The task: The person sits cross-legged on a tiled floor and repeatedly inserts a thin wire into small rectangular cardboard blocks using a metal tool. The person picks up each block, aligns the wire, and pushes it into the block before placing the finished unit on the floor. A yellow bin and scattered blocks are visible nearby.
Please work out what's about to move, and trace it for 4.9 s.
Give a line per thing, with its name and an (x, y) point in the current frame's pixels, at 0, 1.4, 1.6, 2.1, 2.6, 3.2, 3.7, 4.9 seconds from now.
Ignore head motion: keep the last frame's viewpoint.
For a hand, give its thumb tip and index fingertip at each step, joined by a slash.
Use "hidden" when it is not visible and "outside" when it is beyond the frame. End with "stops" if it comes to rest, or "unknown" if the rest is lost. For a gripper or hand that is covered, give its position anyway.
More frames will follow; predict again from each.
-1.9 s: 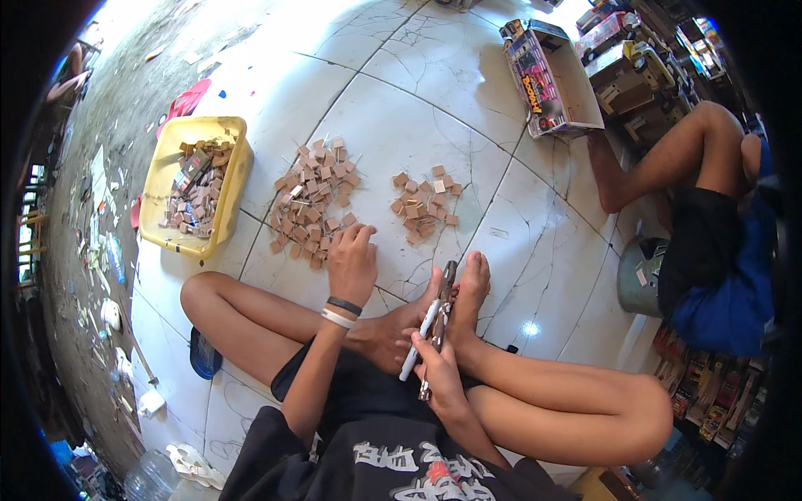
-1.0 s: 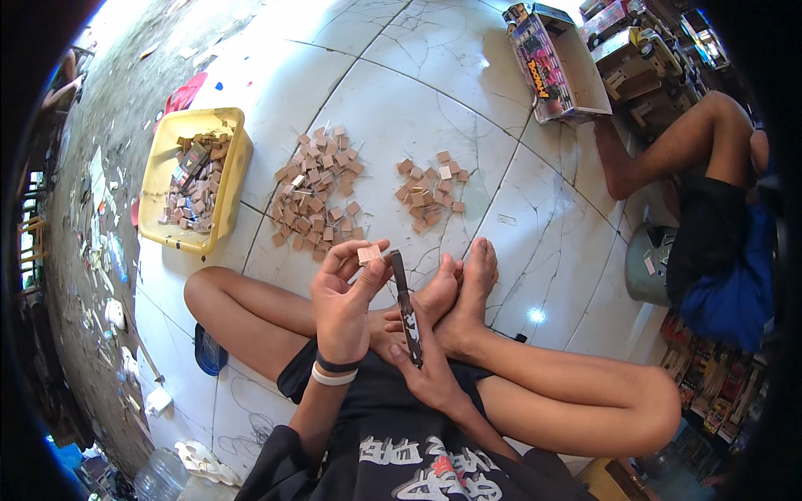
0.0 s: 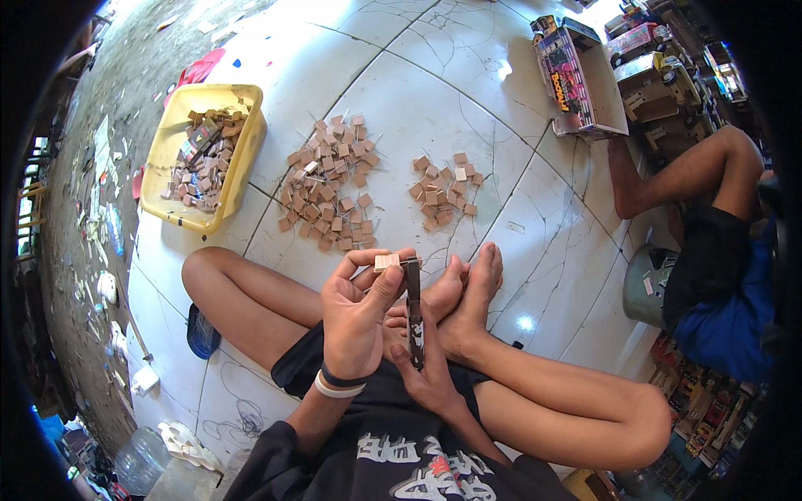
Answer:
metal pliers: (414, 308) (402, 300) (397, 300) (409, 308) (398, 312) (402, 321) (399, 334) (406, 318)
small cardboard block with wire: (387, 262) (378, 265) (372, 260) (341, 242) (350, 254) (354, 261) (365, 260) (382, 267)
left hand: (389, 267)/(387, 253) (368, 268)/(372, 250) (363, 267)/(365, 248) (343, 244)/(351, 232) (354, 253)/(362, 241) (392, 278)/(390, 238) (364, 264)/(376, 250) (379, 275)/(381, 259)
right hand: (390, 344)/(409, 296) (413, 343)/(422, 284) (406, 336)/(419, 283) (403, 344)/(418, 292) (394, 352)/(406, 294) (392, 357)/(406, 299) (404, 386)/(380, 374) (402, 366)/(386, 339)

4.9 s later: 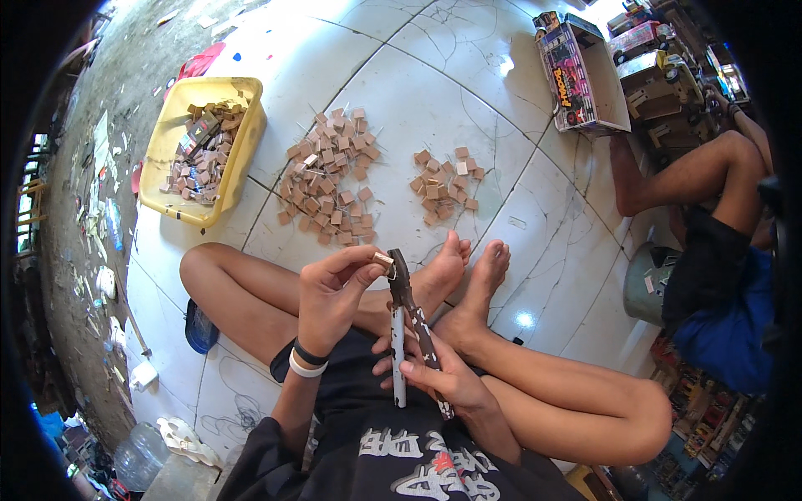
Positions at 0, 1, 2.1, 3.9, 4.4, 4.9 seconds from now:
metal pliers: (406, 313) (434, 290) (471, 270) (661, 347) (553, 271) (478, 192)
small cardboard block with wire: (382, 261) (429, 241) hidden hidden hidden hidden
small cardboard block with wire: hidden hidden (430, 185) (268, 199) (321, 264) (304, 267)
left hand: (379, 268)/(381, 253) (424, 245)/(432, 232) (425, 192)/(421, 180) (275, 216)/(272, 204) (323, 271)/(320, 263) (305, 273)/(310, 265)
right hand: (401, 362)/(385, 334) (408, 319)/(409, 314) (438, 298)/(442, 282) (571, 379)/(590, 295) (519, 366)/(499, 262) (476, 252)/(469, 216)

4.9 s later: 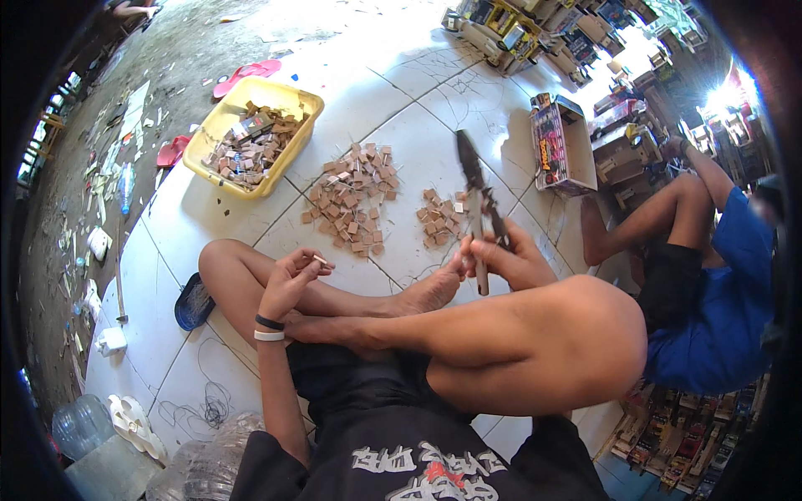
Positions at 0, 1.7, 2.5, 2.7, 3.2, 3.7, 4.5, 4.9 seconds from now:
metal pliers: (479, 200) (415, 305) (403, 306) (404, 299) (429, 294) (407, 309) (405, 318) (405, 317)
small cardboard block with wire: (320, 259) (387, 256) (375, 258) (385, 256) (358, 243) (363, 256) (365, 258) (369, 258)
left hand: (320, 264)/(324, 260) (389, 260)/(387, 251) (380, 260)/(376, 248) (384, 257)/(382, 242) (358, 244)/(361, 238) (363, 256)/(365, 251) (364, 259)/(368, 254) (379, 263)/(372, 252)
right hand: (475, 240)/(470, 220) (413, 357)/(420, 301) (404, 355)/(407, 301) (417, 343)/(418, 286) (426, 337)/(434, 287) (411, 354)/(412, 301) (400, 360)/(410, 309) (401, 357)/(411, 307)

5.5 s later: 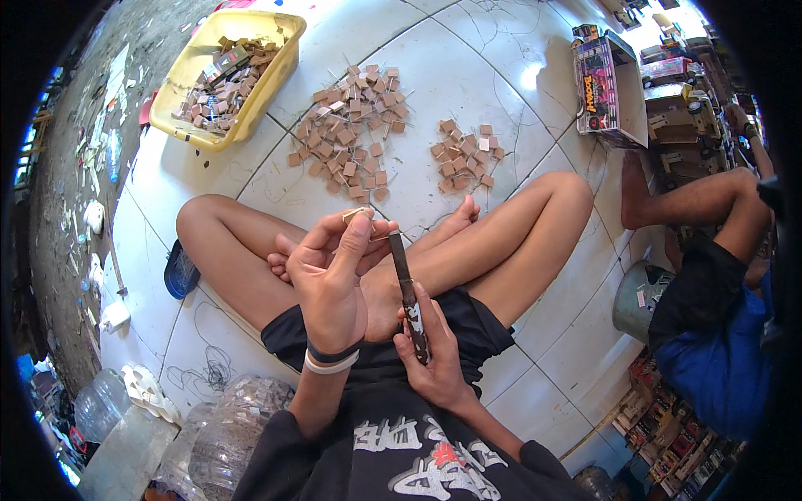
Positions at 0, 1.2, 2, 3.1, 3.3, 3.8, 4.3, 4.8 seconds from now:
metal pliers: (407, 291) (412, 289) (412, 301) (423, 289) (422, 289) (443, 291) (479, 269) (484, 266)
small cardboard block with wire: (356, 215) (361, 220) (366, 223) (383, 234) (385, 237) (421, 237) (453, 227) hidden
left hand: (353, 220)/(366, 211) (376, 235)/(366, 211) (376, 234)/(391, 209) (383, 246)/(381, 229) (383, 246)/(381, 228) (417, 245)/(419, 231) (446, 231)/(450, 219) (387, 137)/(380, 117)
right hand: (396, 336)/(414, 281) (404, 334)/(420, 277) (420, 374)/(402, 294) (430, 358)/(427, 281) (429, 359)/(425, 281) (424, 343)/(426, 347) (463, 307)/(468, 292) (467, 303)/(466, 284)

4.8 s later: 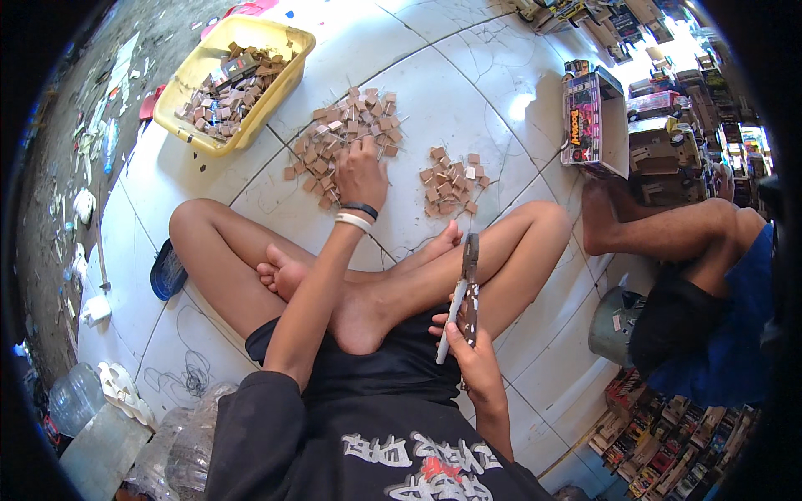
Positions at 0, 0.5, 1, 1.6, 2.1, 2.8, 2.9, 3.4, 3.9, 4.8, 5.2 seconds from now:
metal pliers: (465, 288) (428, 289) (425, 289) (409, 288) (436, 277) (416, 293) (416, 293) (415, 317) (417, 303) (411, 310) (419, 315)
small cardboard block with wire: hidden (373, 210) (391, 238) (381, 239) (359, 218) (360, 230) (360, 230) (368, 242) (346, 228) (373, 259) (395, 267)
left hand: (379, 159)/(375, 139) (372, 220)/(373, 202) (385, 245)/(394, 228) (383, 243)/(381, 226) (360, 223)/(363, 210) (361, 234)/(364, 222) (366, 234)/(367, 217) (384, 251)/(395, 230) (361, 239)/(364, 223) (382, 277)/(386, 246) (399, 282)/(408, 255)
right hand: (447, 322)/(446, 305) (419, 338)/(430, 293) (414, 343)/(426, 293) (413, 339)/(429, 278) (418, 325)/(445, 269) (410, 338)/(427, 278) (408, 339)/(425, 279) (428, 375)/(393, 341) (415, 357)/(398, 319) (415, 371)/(395, 334) (395, 367)/(392, 366)

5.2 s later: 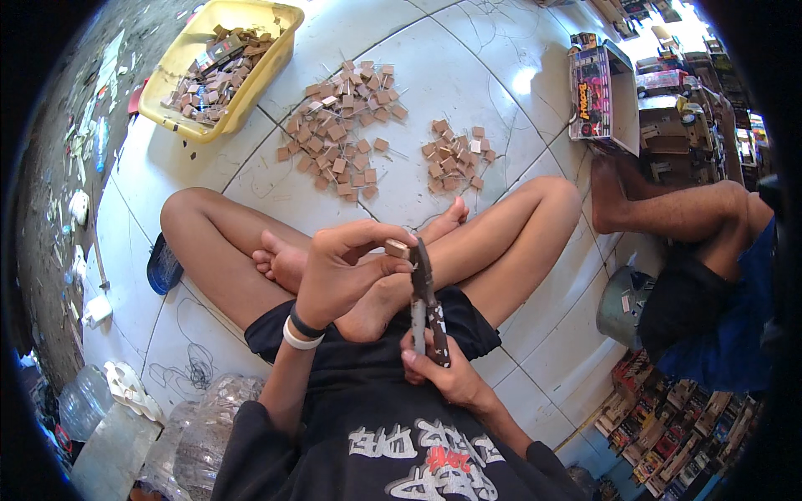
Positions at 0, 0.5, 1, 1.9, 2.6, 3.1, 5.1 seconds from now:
metal pliers: (425, 298) (475, 282) (455, 276) (427, 270) (424, 269) (425, 268) (421, 282)
small cardboard block with wire: (397, 249) (422, 180) hidden hidden hidden hidden hidden
small cardboard block with wire: (381, 145) (381, 145) (395, 160) (404, 216) (399, 214) (399, 214) (359, 215)
left hand: (403, 265)/(412, 236) (434, 183)/(426, 164) (387, 167)/(386, 157) (393, 219)/(403, 205) (390, 220)/(398, 205) stops
right hand: (400, 355)/(397, 353) (455, 311)/(458, 289) (434, 315)/(440, 291) (417, 319)/(424, 284) (413, 319)/(423, 280) (414, 320)/(425, 276) (411, 338)/(419, 274)

